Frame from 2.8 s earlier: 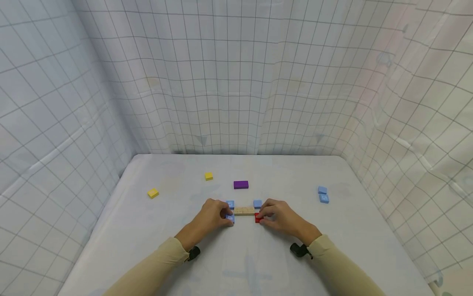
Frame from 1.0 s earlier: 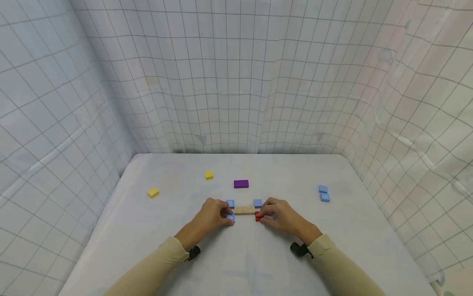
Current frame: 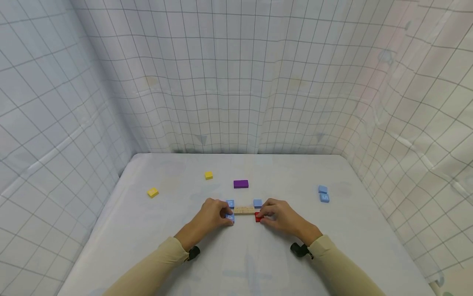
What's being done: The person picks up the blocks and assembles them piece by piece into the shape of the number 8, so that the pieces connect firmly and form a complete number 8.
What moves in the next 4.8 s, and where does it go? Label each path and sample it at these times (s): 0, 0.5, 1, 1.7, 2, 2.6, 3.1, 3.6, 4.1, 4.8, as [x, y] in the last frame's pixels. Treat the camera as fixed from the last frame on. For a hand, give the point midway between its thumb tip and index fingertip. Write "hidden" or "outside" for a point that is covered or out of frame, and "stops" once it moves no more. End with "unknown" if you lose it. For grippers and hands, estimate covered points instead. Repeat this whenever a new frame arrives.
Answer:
light blue square block: [324, 197] [324, 197] [324, 197] [324, 197] [325, 198] [320, 199] [313, 202] [305, 206] [295, 210] [285, 213]
right hand: [252, 220] [252, 219] [261, 214] [305, 197] [313, 199] [309, 201] [303, 203] [295, 207] [286, 211] [276, 215]

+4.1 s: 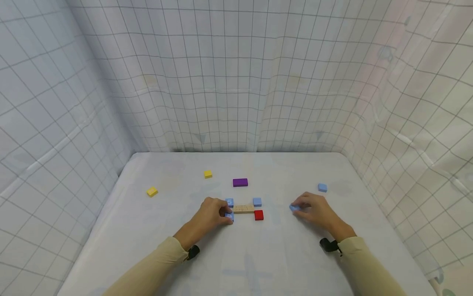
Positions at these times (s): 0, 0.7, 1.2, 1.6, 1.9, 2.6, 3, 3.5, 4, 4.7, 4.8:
light blue square block: [295, 208] [284, 211] [278, 215] [274, 220] [272, 223] [264, 227] [260, 227] stops
right hand: [286, 209] [275, 213] [269, 218] [266, 223] [264, 226] [257, 231] [253, 231] stops

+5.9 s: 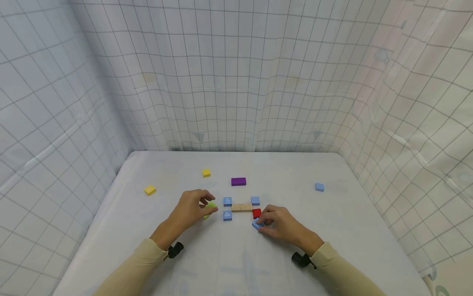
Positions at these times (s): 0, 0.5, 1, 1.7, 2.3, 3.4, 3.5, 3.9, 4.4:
yellow square block: [150, 190] [150, 190] [151, 190] [153, 193] [164, 201] [196, 225] [198, 227] [209, 231] [222, 229]
left hand: [208, 205] [176, 191] [150, 190] [147, 194] [157, 202] [189, 227] [192, 228] [203, 232] [215, 231]

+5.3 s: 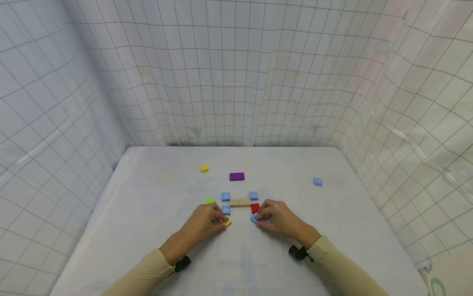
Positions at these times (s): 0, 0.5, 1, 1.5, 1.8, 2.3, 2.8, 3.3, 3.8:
left hand: [219, 225] [219, 224] [220, 222] [220, 224] [220, 223] [217, 218] [203, 206] [201, 208] [199, 211]

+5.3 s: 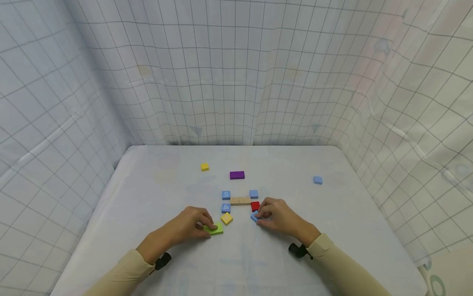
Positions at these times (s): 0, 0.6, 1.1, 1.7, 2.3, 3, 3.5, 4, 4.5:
lime green rectangular block: [214, 229] [225, 234] [235, 235] [242, 229] [242, 221] stops
left hand: [206, 233] [217, 237] [227, 239] [234, 232] [234, 224] [235, 222] [234, 223] [232, 220] [219, 220]

